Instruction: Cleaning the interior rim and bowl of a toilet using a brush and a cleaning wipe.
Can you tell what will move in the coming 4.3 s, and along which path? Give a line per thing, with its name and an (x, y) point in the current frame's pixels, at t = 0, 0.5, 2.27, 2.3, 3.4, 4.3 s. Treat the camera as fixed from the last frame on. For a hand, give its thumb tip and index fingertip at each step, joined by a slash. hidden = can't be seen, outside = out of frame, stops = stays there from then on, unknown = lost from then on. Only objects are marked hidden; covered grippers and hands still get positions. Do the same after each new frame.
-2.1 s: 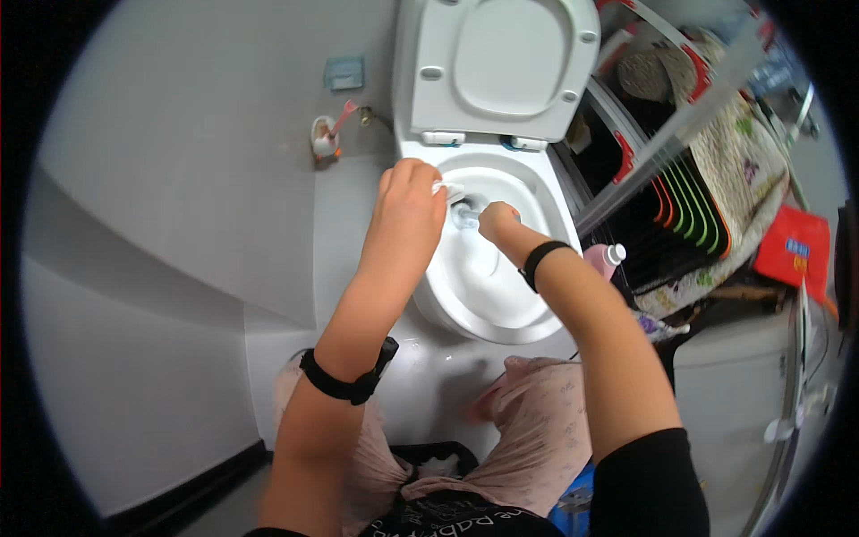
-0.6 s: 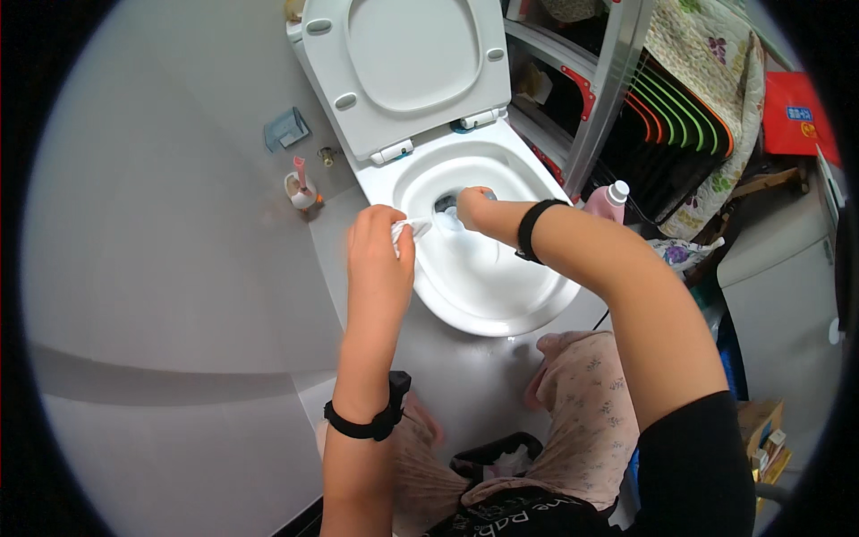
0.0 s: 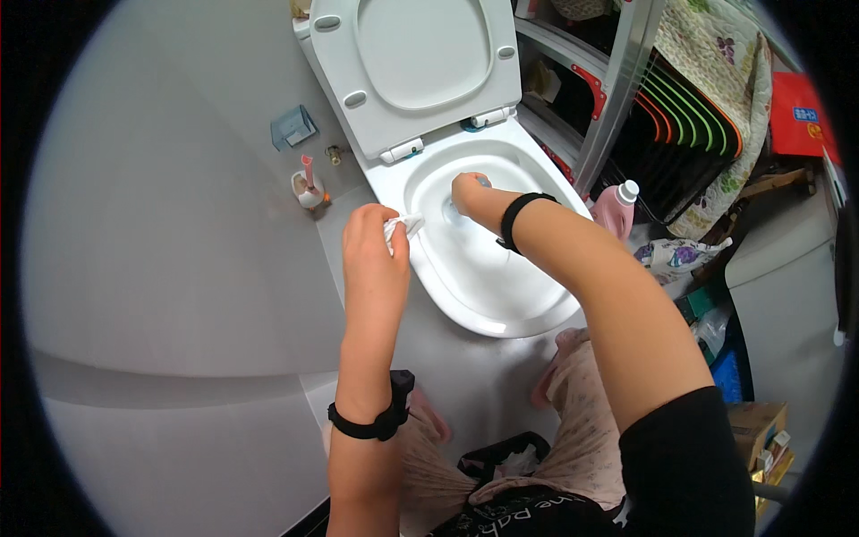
gray toilet brush: (456, 205) (460, 211) (474, 193) (468, 193) (459, 206) (466, 207)
white cleaning wipe: (400, 227) (401, 230) (401, 227) (397, 229) (402, 220) (418, 223)
left hand: (399, 225)/(392, 215) (396, 225)/(390, 216) (400, 226)/(393, 215) (398, 226)/(392, 216) (402, 218)/(395, 207) (417, 222)/(410, 211)
right hand: (475, 205)/(475, 202) (481, 208)/(480, 205) (479, 219)/(476, 214) (478, 217)/(475, 212) (482, 208)/(486, 209) (491, 221)/(494, 218)

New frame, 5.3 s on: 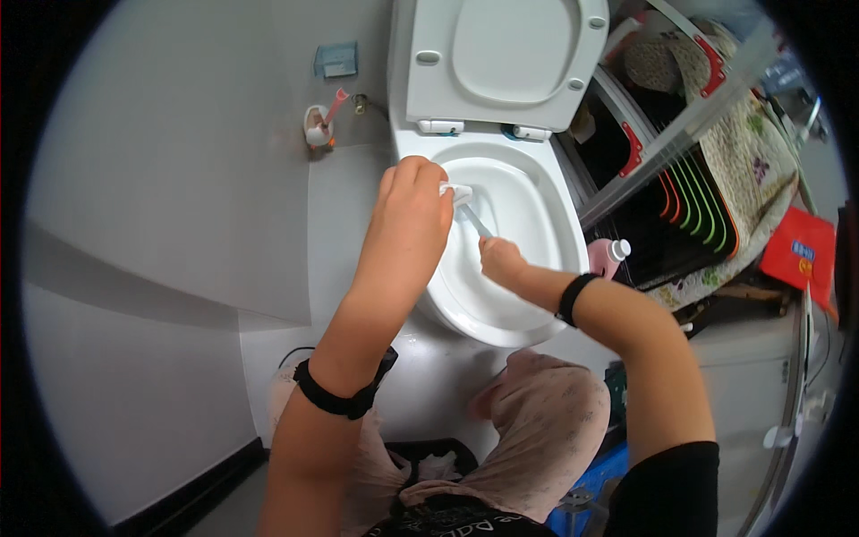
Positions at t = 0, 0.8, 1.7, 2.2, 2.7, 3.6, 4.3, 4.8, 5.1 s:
gray toilet brush: (478, 224) (479, 212) (494, 230) (490, 222) (489, 221) (487, 218) (493, 217) (492, 217) (508, 234)
right hand: (494, 257)/(487, 239) (497, 223)/(493, 213) (495, 229)/(497, 234) (497, 230)/(500, 234) (486, 229)/(492, 230) (516, 226)/(519, 224) (499, 227)/(502, 232) (497, 224)/(503, 230) (532, 250)/(539, 243)

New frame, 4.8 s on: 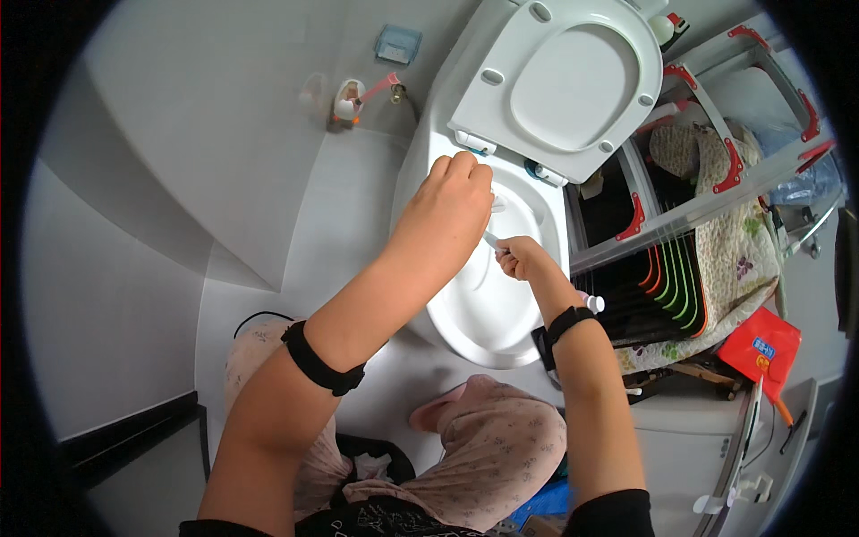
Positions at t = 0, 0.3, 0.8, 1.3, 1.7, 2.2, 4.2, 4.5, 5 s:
gray toilet brush: (493, 240) (504, 260) (513, 314) (500, 286) (508, 309) (514, 338) (524, 328) (509, 278) (507, 269)
white cleaning wipe: (497, 204) (502, 202) (507, 208) (483, 194) (485, 201) (483, 193) stops
left hand: (482, 196)/(481, 184) (489, 197)/(486, 185) (499, 204)/(500, 191) (486, 189)/(487, 179) (491, 195)/(490, 184) (488, 191)/(487, 182) (494, 186)/(492, 178) stops
right hand: (495, 248)/(498, 256) (522, 281)/(530, 277) (556, 360)/(557, 347) (522, 331)/(523, 320) (533, 356)/(529, 346) (536, 387)/(536, 373) (540, 364)/(536, 362) (533, 308)/(525, 306) (518, 295)/(517, 295)

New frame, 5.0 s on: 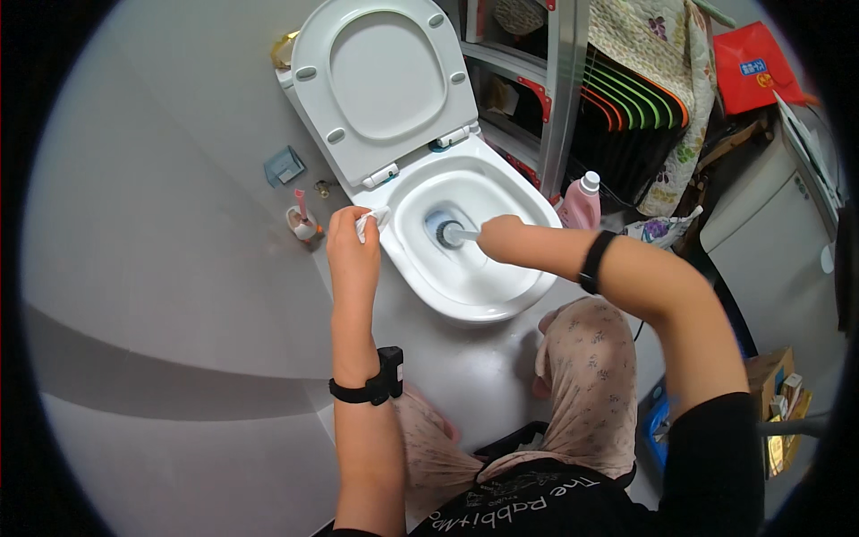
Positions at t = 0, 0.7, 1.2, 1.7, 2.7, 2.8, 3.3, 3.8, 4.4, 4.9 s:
gray toilet brush: (470, 235) (493, 235) (466, 238) (503, 258) (456, 230) (455, 239) (485, 215) (505, 262) (501, 258) (473, 248)
right hand: (495, 244)/(497, 244) (525, 247)/(526, 241) (496, 249)/(498, 250) (542, 278)/(543, 270) (471, 242)/(474, 244) (481, 255)/(482, 250) (526, 231)/(519, 213) (549, 271)/(546, 263) (548, 260)/(543, 261) (518, 268)/(513, 263)

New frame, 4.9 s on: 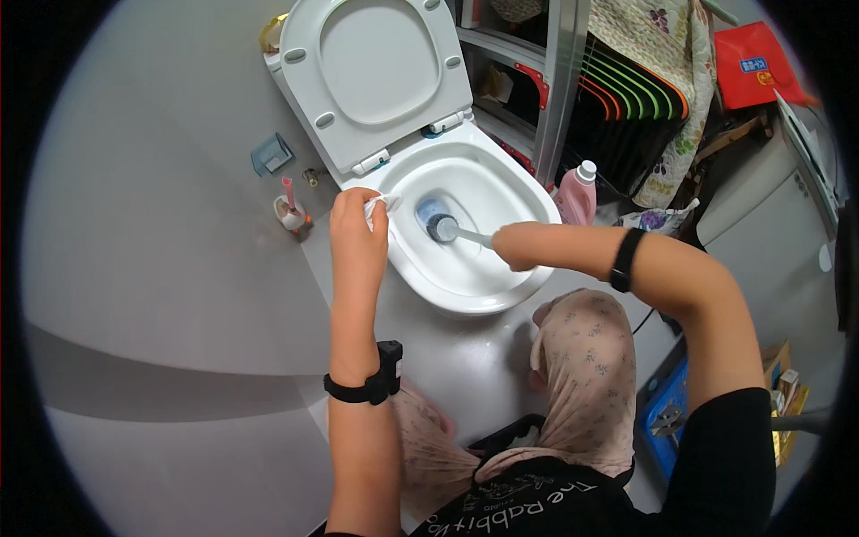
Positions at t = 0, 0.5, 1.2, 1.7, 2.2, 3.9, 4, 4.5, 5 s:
gray toilet brush: (472, 236) (509, 285) (533, 257) (537, 241) (533, 238) (493, 246) (492, 257) (484, 228) (515, 243)
white cleaning wipe: (378, 205) (384, 205) (385, 205) (386, 209) (388, 207) (396, 202) (393, 203) (395, 198) (403, 199)
right hand: (519, 258)/(514, 253) (595, 321)/(579, 299) (590, 270)/(586, 253) (594, 269)/(588, 252) (591, 273)/(588, 257) (550, 265)/(547, 249) (544, 272)/(540, 255) (532, 235)/(531, 226) (575, 262)/(571, 244)

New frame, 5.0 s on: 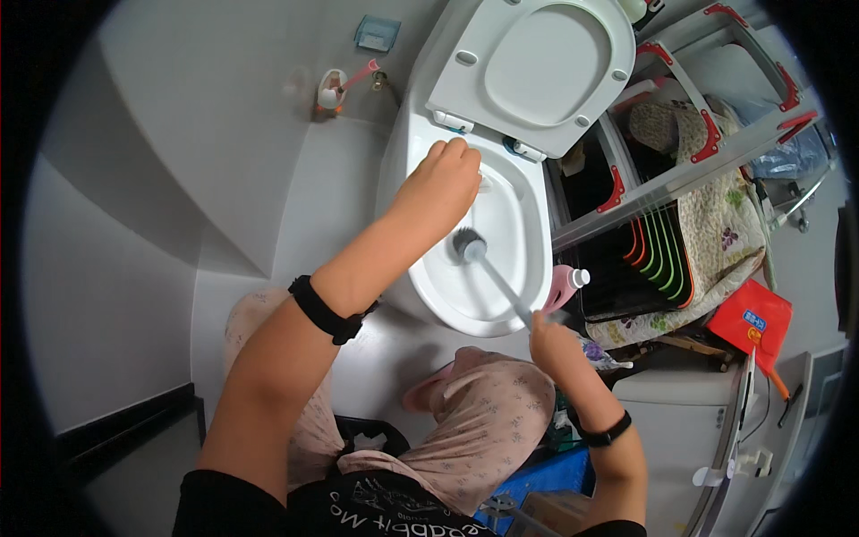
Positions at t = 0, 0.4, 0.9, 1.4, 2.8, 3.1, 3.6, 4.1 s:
gray toilet brush: (502, 283) (545, 308) (523, 305) (487, 266) (480, 203) (494, 193) (509, 197) (475, 214)
white cleaning wipe: (482, 179) (490, 183) (487, 181) hidden (461, 149) (459, 152) (441, 151) (451, 162)
right hand: (535, 335)/(543, 321) (580, 366)/(589, 351) (559, 355)/(567, 345) (523, 302)/(527, 297) (485, 197)/(495, 203) (513, 171)/(517, 175) (536, 186)/(540, 191) (466, 221)/(467, 221)

